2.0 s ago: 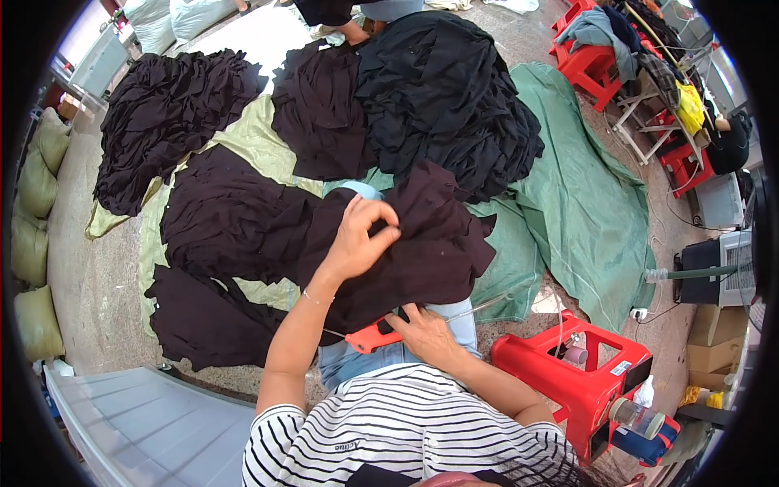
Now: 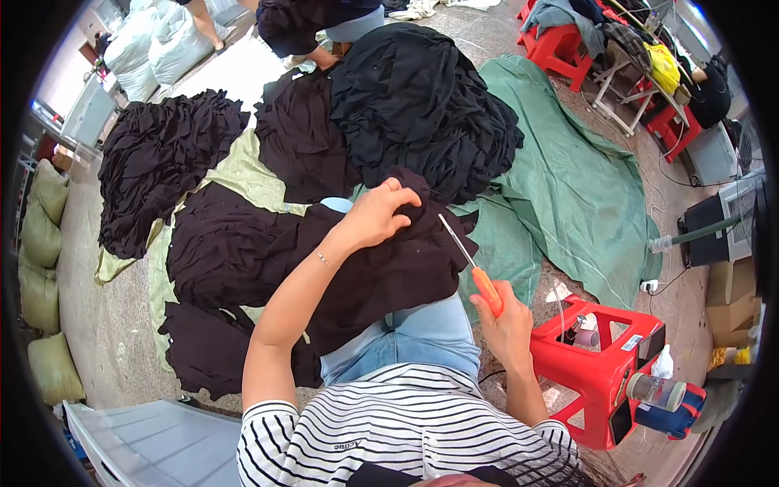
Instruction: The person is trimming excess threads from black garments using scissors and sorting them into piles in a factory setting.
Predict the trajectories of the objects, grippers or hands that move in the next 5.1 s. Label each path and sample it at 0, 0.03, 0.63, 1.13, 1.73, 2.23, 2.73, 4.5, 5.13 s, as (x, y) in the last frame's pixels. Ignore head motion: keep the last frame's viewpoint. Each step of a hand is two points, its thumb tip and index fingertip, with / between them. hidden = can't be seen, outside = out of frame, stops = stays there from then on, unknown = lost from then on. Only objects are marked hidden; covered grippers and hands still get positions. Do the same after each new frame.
orange air gun with long metal nozzle: (487, 290) (488, 290) (471, 288) (463, 331) (464, 325) (483, 325) (517, 304) (514, 231) (519, 270)
dark maroon buttoned garment: (392, 259) (393, 259) (387, 261) (378, 273) (383, 269) (385, 265) (387, 255) (90, 350) hidden
left hand: (405, 218)/(412, 207) (405, 217)/(412, 206) (391, 212)/(392, 206) (395, 252)/(381, 237) (405, 247)/(394, 242) (414, 238)/(405, 246) (416, 186)/(395, 165) unknown
right hand: (472, 297)/(490, 289) (472, 297)/(491, 288) (457, 296)/(480, 295) (448, 340)/(469, 328) (453, 333)/(473, 326) (470, 332)/(489, 331) (503, 305)/(516, 301) (497, 233)/(513, 217) (505, 271)/(517, 272)

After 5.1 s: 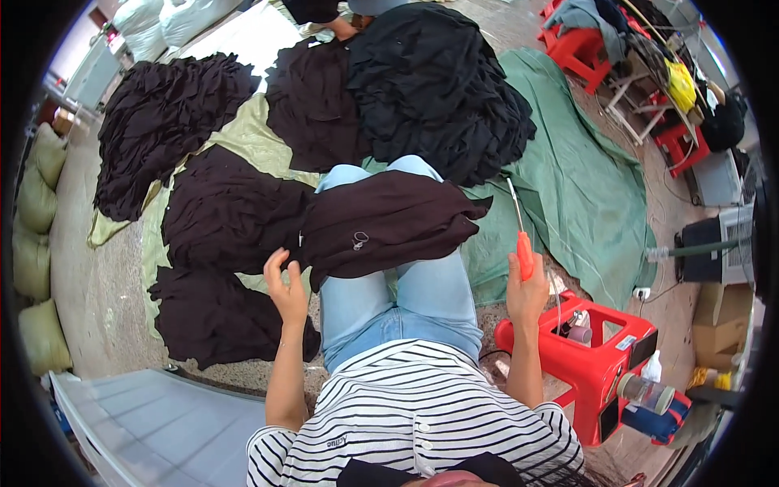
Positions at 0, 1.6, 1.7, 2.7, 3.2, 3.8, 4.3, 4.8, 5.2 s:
orange air gun with long metal nozzle: (525, 254) (476, 134) (472, 139) (456, 281) (455, 281) (445, 280) (476, 269) (476, 268) (475, 285)
dark maroon buttoned garment: (389, 223) (390, 236) (391, 239) (392, 251) (392, 253) (384, 256) (393, 250) stops
left hand: (296, 267)/(288, 259) (258, 264)/(252, 260) (271, 264)/(263, 258) (386, 213)/(389, 205) (383, 212)/(388, 206) (374, 210)/(378, 208) (394, 196)/(398, 187) (413, 196)/(412, 188) (403, 207)/(394, 190)
right hand: (511, 254)/(522, 256) (482, 149)/(491, 122) (465, 148)/(476, 124) (443, 290)/(460, 275) (442, 289)/(459, 275) (432, 288)/(455, 285) (458, 274)/(478, 271) (461, 273)/(484, 276) (461, 290)/(478, 285)

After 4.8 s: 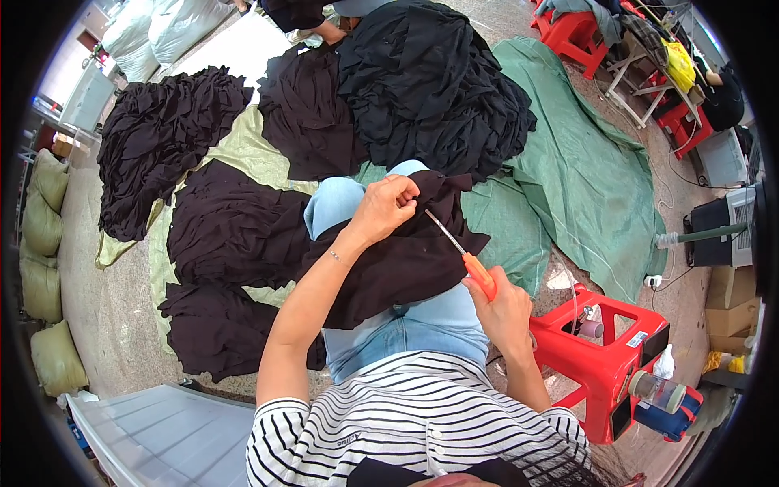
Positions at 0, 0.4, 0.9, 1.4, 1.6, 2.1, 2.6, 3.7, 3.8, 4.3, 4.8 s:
orange air gun with long metal nozzle: (480, 276) (480, 294) (396, 345) (382, 328) stops
small black thread snips: hidden hidden hidden hidden hidden hidden (463, 230) (418, 216) (417, 216) (439, 206) (636, 338)
left hand: (413, 203)/(412, 195) (404, 214)/(393, 197) (382, 198)/(382, 193) (367, 195)/(367, 184) (376, 196)/(378, 190) (409, 208)/(409, 206) (410, 210)/(414, 204) (411, 214)/(409, 212) stops
right hand: (465, 282)/(489, 284) (465, 299)/(484, 292) (407, 351)/(396, 316) (571, 306)/(594, 295) (614, 355)/(637, 365) (620, 371)/(628, 374) (472, 237)/(472, 229) (424, 227)/(432, 211) (424, 227)/(431, 211) (445, 217)/(450, 206) (625, 340)/(635, 337)

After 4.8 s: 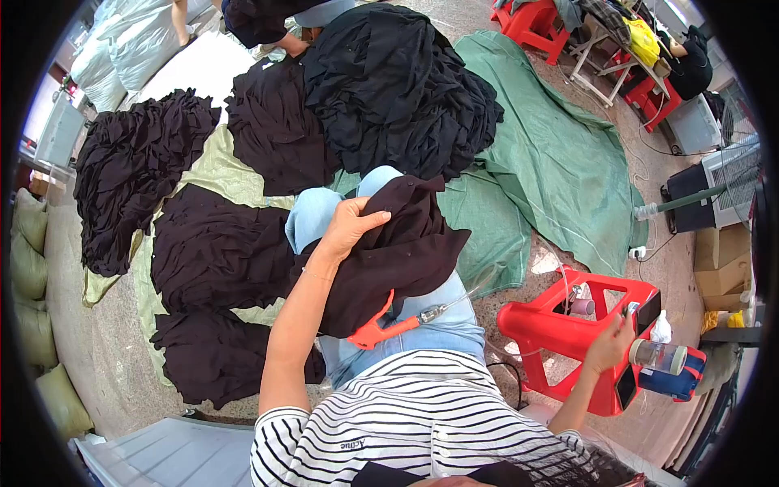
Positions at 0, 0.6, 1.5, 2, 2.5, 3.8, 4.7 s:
orange air gun with long metal nozzle: (376, 331) (376, 331) (378, 331) hidden hidden (452, 306) (466, 302)
dark maroon buttoned garment: (392, 252) (388, 252) (274, 340) (274, 340) (274, 340) (373, 262) (378, 257)
left hand: (390, 214)/(390, 212) (343, 224)/(351, 201) (345, 283)/(360, 259) unknown
right hand: (619, 315)/(628, 311) (632, 349)/(638, 343) (405, 314)/(378, 303) (411, 311)/(394, 296) (407, 325)/(401, 301) (442, 317)/(459, 302) (453, 312)/(472, 307)

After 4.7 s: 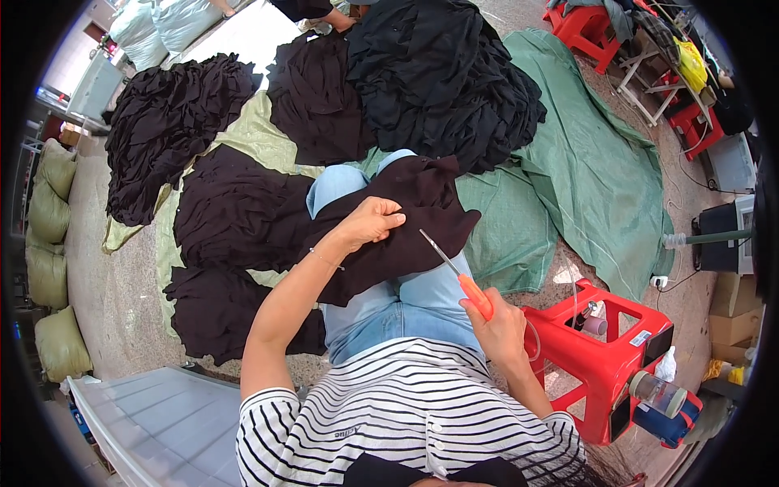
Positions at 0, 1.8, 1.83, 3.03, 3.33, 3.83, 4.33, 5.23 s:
orange air gun with long metal nozzle: (476, 296) (525, 192) (535, 200) (475, 270) (484, 278) (495, 289) (506, 299) (513, 306)
dark maroon buttoned garment: (396, 237) (101, 318) (107, 294) hidden hidden hidden hidden hidden
left hand: (407, 217)/(402, 226) (66, 357)/(58, 353) (77, 344)/(68, 339) (333, 282)/(328, 280) (293, 260)/(288, 224) (275, 237)/(284, 190) (281, 247)/(283, 240) (270, 203)/(274, 185)
right hand: (461, 304)/(482, 303) (508, 192)/(529, 175) (510, 195)/(530, 178) (472, 261)/(480, 240) (477, 268)/(492, 246) (476, 249)/(489, 232) (492, 274)/(505, 256) (493, 270)/(506, 255)

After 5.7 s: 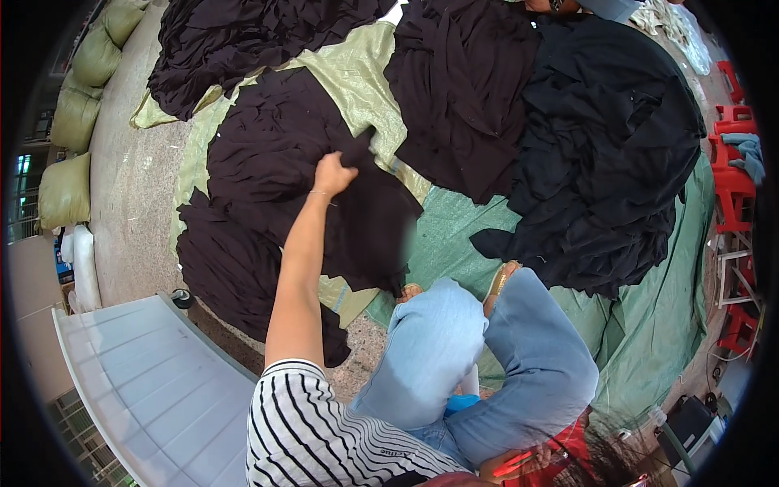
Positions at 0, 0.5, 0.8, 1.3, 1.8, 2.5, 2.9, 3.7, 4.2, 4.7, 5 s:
orange air gun with long metal nozzle: (516, 463) (524, 435) (542, 457) outside (543, 423) (549, 422) (549, 423) (545, 409) (574, 444) (598, 452) (628, 455)
dark maroon buttoned garment: (347, 195) (183, 173) (125, 423) (452, 361) (432, 382) (432, 382) (432, 382) (432, 382) (432, 382) (432, 382) hidden
dark maroon buttoned garment: hidden hidden hidden (303, 192) (303, 192) (303, 192) (335, 231) (202, 189) (154, 256) outside (460, 371)
left hand: (353, 171)/(348, 159) (115, 171)/(104, 160) unknown
right hand: (528, 419)/(546, 416) (525, 426)/(543, 421) (540, 454)/(564, 444) (621, 472)/(632, 463) (549, 418)/(565, 410) (544, 413)/(563, 402) (548, 412)/(565, 400) (544, 401)/(559, 390) (578, 439)/(592, 434) (601, 448)/(614, 441) (617, 453)/(626, 459)

